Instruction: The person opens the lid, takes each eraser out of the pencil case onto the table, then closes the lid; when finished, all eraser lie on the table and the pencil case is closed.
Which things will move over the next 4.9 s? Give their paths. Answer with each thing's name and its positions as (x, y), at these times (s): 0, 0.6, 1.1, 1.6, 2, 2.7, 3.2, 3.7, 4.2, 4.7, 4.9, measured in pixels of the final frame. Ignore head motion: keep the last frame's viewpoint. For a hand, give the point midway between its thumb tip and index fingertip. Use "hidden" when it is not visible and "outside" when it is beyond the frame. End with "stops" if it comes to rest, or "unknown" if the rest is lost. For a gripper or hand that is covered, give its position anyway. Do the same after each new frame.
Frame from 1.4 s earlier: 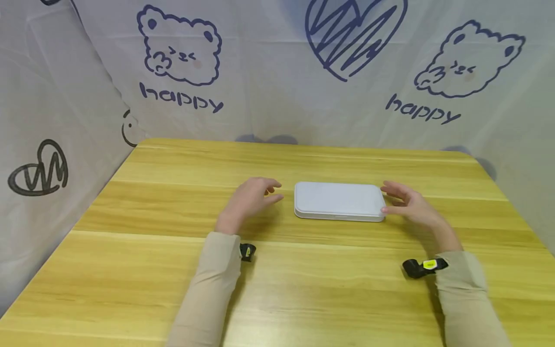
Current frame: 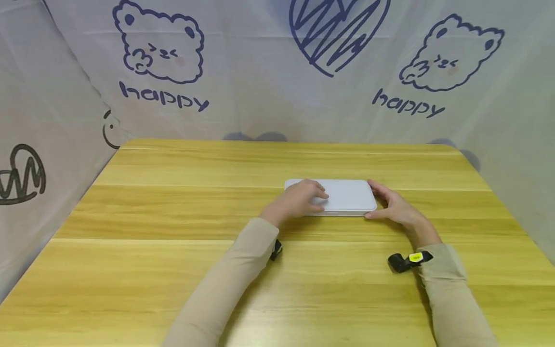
white pencil case lid: (330, 195) (330, 195) (331, 195) (331, 195) (331, 196) (330, 195) (331, 195) (331, 195) (333, 190) (333, 184) (333, 180)
left hand: (322, 202) (325, 210) (324, 209) (324, 211) (325, 211) (325, 211) (325, 211) (325, 208) (329, 200) (331, 190) (333, 186)

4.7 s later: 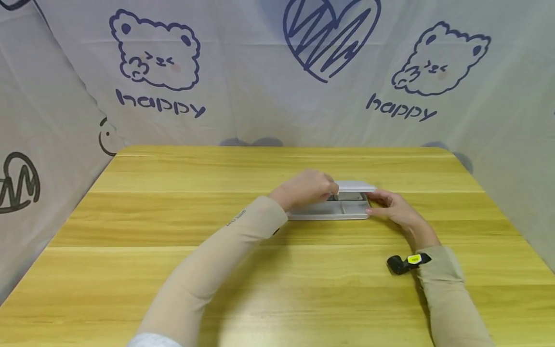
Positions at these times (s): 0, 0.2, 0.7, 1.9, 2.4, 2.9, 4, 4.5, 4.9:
white pencil case lid: (329, 187) (328, 183) (328, 176) (322, 167) stops
left hand: (327, 193) (329, 189) (325, 181) (309, 162) (310, 165) (302, 173) (287, 189) stops

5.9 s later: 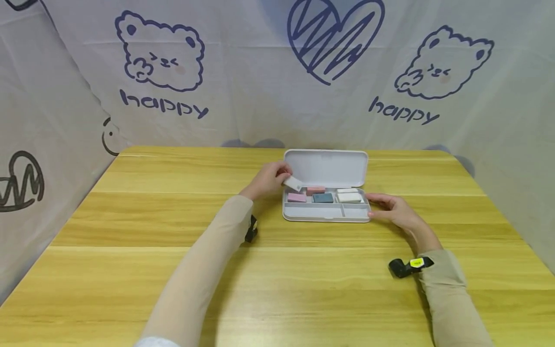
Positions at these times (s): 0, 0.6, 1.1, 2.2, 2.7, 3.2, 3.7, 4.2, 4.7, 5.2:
small white eraser: (293, 183) (277, 176) (267, 183) (271, 193) stops
left hand: (288, 175) (271, 170) (262, 176) (266, 187) (265, 187) (275, 182) (288, 185) (292, 192) (291, 196) (289, 198)

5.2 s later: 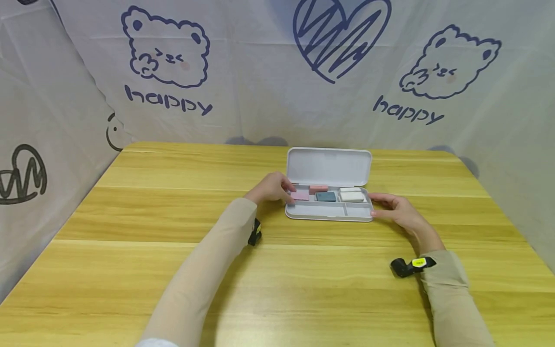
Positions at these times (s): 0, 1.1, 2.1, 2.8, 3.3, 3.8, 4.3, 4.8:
lilac-pink eraser: (300, 195) (300, 190) (282, 183) (263, 182) (250, 183) (250, 187) (255, 189) (254, 191)
left hand: (292, 196) (295, 187) (276, 177) (256, 177) (244, 180) (245, 184) stops

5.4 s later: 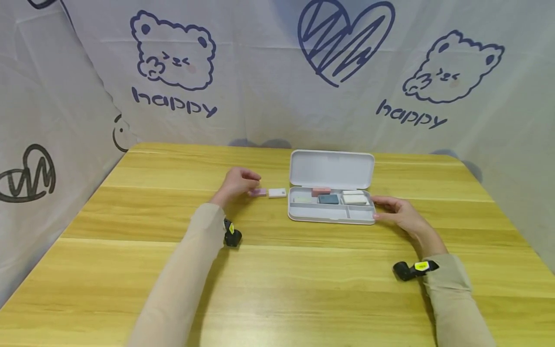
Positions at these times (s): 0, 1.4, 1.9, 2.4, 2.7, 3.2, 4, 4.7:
left hand: (259, 181) (288, 187) (293, 191) (296, 198) (295, 200) (296, 200) (296, 200) (298, 192)

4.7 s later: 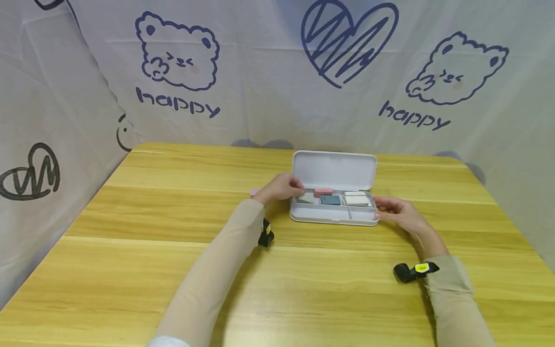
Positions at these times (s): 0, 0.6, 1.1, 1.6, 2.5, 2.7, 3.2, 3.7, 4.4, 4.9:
pale green eraser: (305, 197) (299, 193) (287, 190) (270, 187) (243, 185) (237, 186) (239, 191) stops
left hand: (300, 193) (293, 188) (281, 184) (265, 183) (238, 180) (232, 182) (233, 186) (235, 187) (234, 184) (246, 176)

